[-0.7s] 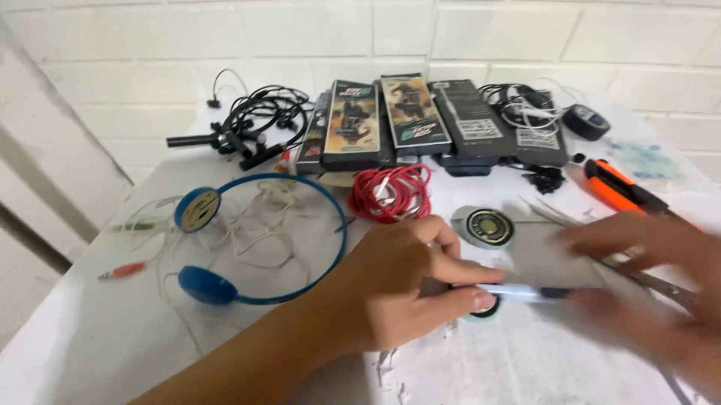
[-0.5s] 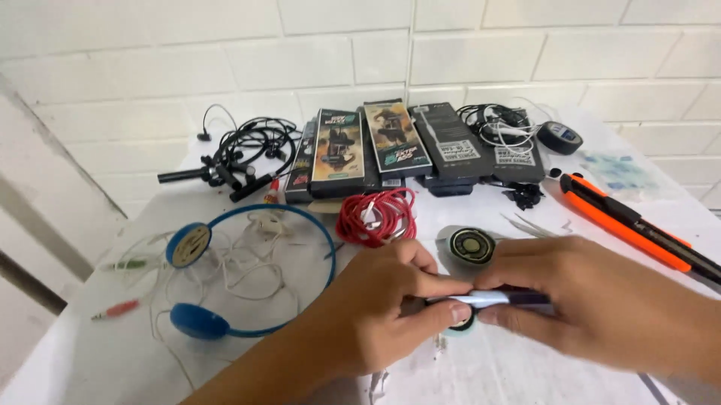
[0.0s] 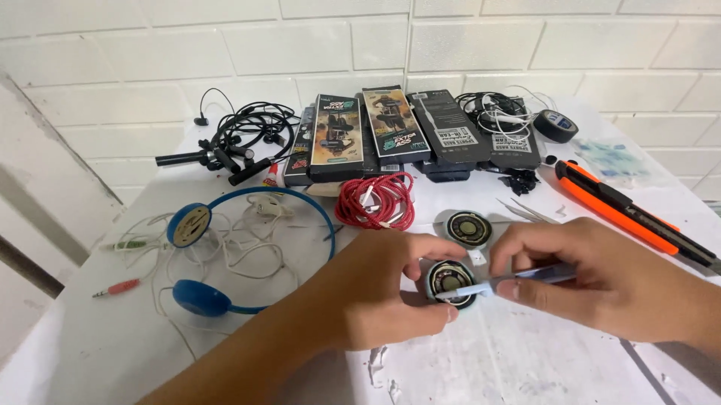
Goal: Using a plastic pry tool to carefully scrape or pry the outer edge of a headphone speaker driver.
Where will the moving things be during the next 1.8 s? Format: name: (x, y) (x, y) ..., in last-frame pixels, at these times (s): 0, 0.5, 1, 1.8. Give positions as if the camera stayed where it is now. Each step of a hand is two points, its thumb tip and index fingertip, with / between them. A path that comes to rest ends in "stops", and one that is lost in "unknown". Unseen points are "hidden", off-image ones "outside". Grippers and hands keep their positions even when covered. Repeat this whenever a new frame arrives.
left hand: (452, 315)/(466, 256) (454, 322)/(470, 264) (458, 325)/(473, 260) (450, 320)/(467, 225)
right hand: (500, 290)/(499, 292) (502, 278)/(472, 282) (496, 284)/(476, 287) (496, 279)/(473, 279)

